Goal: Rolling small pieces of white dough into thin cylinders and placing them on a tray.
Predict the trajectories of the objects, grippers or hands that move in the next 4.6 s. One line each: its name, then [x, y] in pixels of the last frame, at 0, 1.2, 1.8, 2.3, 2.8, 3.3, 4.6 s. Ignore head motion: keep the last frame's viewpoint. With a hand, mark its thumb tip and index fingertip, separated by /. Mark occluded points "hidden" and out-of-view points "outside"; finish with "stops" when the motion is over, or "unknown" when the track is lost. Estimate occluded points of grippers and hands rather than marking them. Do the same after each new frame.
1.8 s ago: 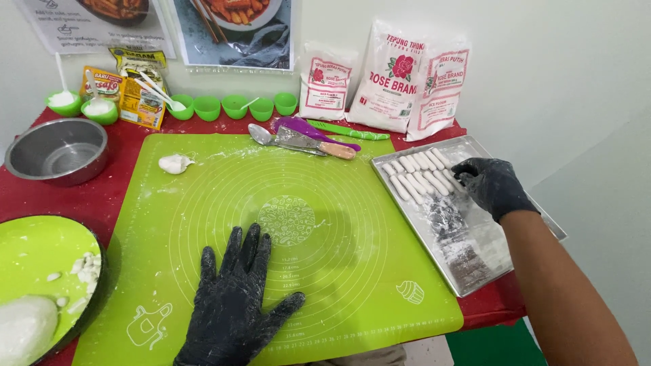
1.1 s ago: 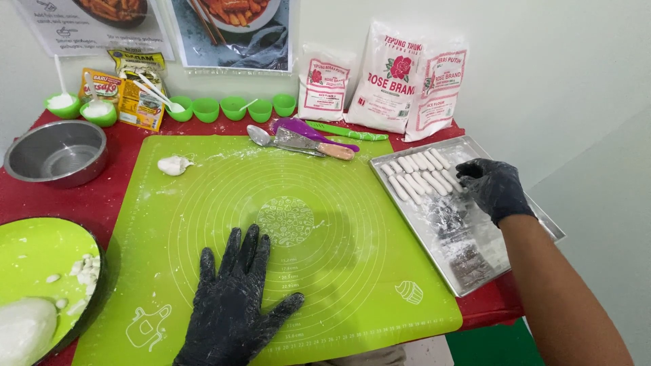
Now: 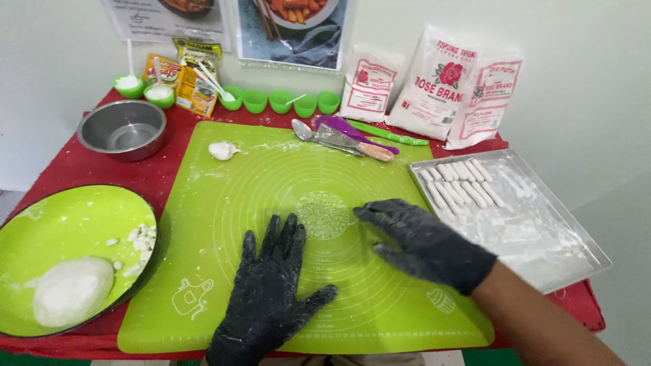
metal scraper with wooden handle: [353, 144] [363, 134] [402, 265] [393, 265] [378, 242] [368, 238] [328, 203]
left hand: [334, 290]/[301, 229] [333, 290]/[300, 227] [394, 356]/[380, 284] [390, 364]/[381, 287] [383, 338]/[379, 289] [359, 302]/[380, 282] [365, 304]/[384, 289]
right hand: [375, 249]/[357, 212] [378, 149]/[373, 132] [424, 305]/[414, 268] [408, 311]/[402, 275] [393, 287]/[392, 254] [382, 279]/[375, 251] [342, 229]/[324, 198]

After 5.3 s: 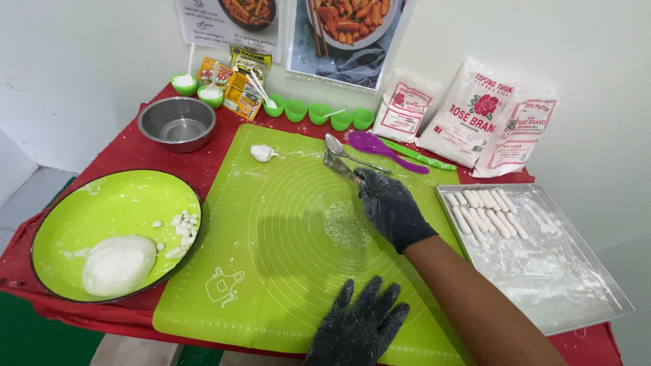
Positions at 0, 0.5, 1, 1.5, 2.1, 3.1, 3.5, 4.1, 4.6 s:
metal scraper with wooden handle: [349, 174] [347, 164] [335, 157] [312, 167] [312, 162] [315, 165] [314, 165] [296, 143] [287, 128]
metal spoon: [352, 158] [352, 158] [352, 158] [352, 156] [364, 164] [350, 157] [350, 158] [345, 171] [330, 194]
left hand: [384, 320]/[405, 304] [413, 348]/[402, 266] [334, 159]/[330, 159] [310, 172]/[313, 166] [310, 164]/[308, 165] [306, 181]/[304, 178] [306, 181]/[305, 177] [296, 141]/[302, 145] [289, 128]/[299, 135]
right hand: [362, 188]/[354, 170] [360, 180]/[358, 170] [334, 181]/[344, 163] [367, 181]/[367, 152] [377, 175]/[373, 159] [372, 164]/[364, 159] [372, 165]/[364, 160] [367, 173]/[362, 170] [352, 189]/[347, 184]

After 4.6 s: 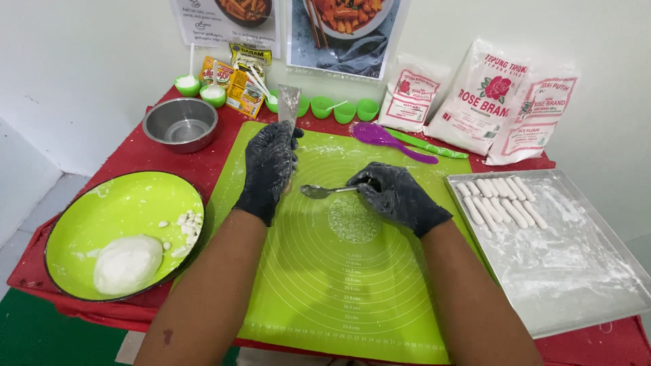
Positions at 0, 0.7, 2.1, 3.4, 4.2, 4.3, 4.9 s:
metal scraper with wooden handle: [287, 124] [280, 129] [279, 124] [281, 123] [280, 124] [285, 126] [316, 139]
metal spoon: [334, 190] [351, 199] [341, 186] [385, 147] [396, 158] stops
left hand: [289, 124]/[300, 131] [280, 135]/[292, 135] [274, 124]/[292, 124] [276, 121]/[291, 122] [280, 119]/[293, 125] [283, 119]/[295, 122] [318, 129]/[324, 134]
right hand: [355, 184]/[351, 179] [363, 195]/[362, 189] [360, 186]/[357, 179] [404, 158]/[402, 148] [420, 166]/[410, 155] [421, 167]/[412, 156] [427, 165]/[416, 154]

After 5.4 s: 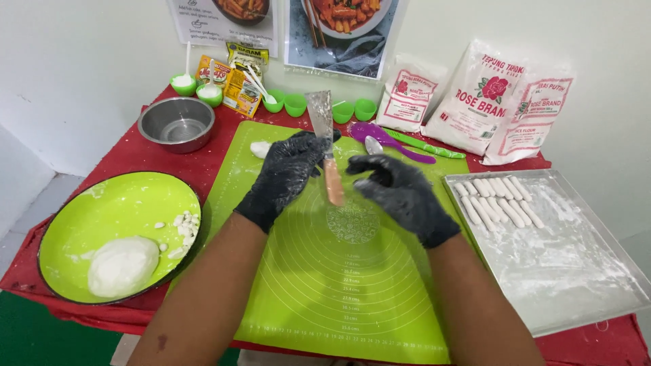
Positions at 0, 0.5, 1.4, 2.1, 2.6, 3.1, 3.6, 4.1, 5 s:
metal scraper with wooden handle: [328, 148] [367, 137] [376, 159] [373, 160] stops
small lump of white dough: [260, 149] [260, 149] [260, 149] [260, 149] [252, 147] [293, 131] [409, 160] [381, 168] [365, 162]
left hand: [329, 140]/[329, 147] [338, 147]/[339, 141] [311, 138]/[318, 130] [97, 144]/[114, 98] [255, 248]/[253, 223] [262, 244]/[260, 224] [352, 197]/[358, 182] [365, 158]/[366, 146] [362, 151]/[364, 154]
right hand: [350, 181]/[345, 159] [370, 157]/[375, 144] [389, 166]/[392, 151] [315, 179]/[305, 160] [248, 155]/[241, 137] [298, 109]/[288, 118] [418, 124]/[404, 149] [379, 145]/[375, 148] [349, 171]/[357, 128]

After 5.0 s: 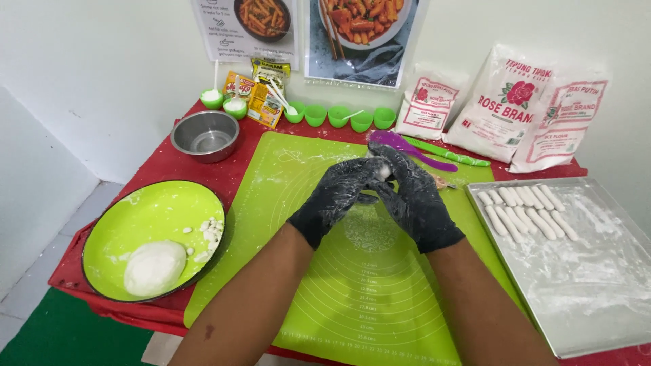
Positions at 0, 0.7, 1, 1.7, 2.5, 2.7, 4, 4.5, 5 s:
small lump of white dough: [381, 172] [381, 166] [382, 173] [383, 178] [347, 171] [340, 169] hidden hidden [384, 163]
left hand: [379, 161]/[381, 163] [377, 158]/[385, 164] [376, 161]/[379, 166] [376, 163]/[389, 167] [337, 134]/[342, 164] [335, 134]/[348, 165] [339, 139]/[358, 144] [321, 141]/[349, 150] [376, 153]/[387, 157]
right hand: [366, 181]/[373, 139] [366, 182]/[386, 134] [373, 184]/[383, 153] [386, 181]/[389, 162] [391, 162]/[374, 157] [370, 175]/[365, 158] [339, 208]/[346, 153] [341, 191]/[340, 156] [368, 177]/[380, 149]

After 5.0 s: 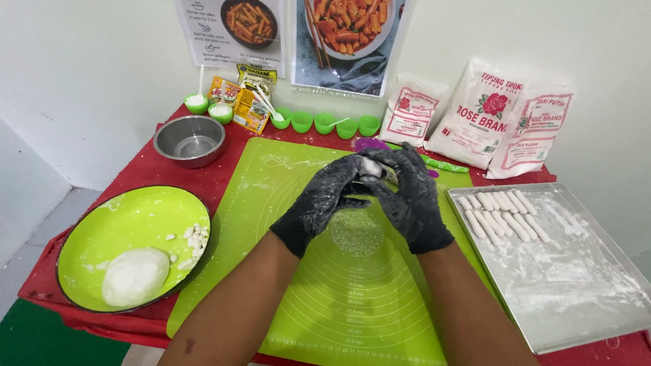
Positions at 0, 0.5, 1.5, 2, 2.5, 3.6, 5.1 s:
small lump of white dough: [370, 168] [366, 163] [368, 175] [363, 172] [364, 173] [358, 172] [308, 138]
left hand: [362, 158]/[373, 162] [370, 169]/[366, 153] [366, 164]/[362, 163] [370, 173]/[366, 170] [365, 167]/[365, 172] [365, 173]/[362, 176] [319, 138]/[312, 131]
right hand: [355, 181]/[366, 154] [374, 176]/[378, 148] [367, 185]/[370, 162] [373, 179]/[372, 163] [371, 181]/[370, 162] [370, 179]/[369, 166] [374, 163]/[371, 156]

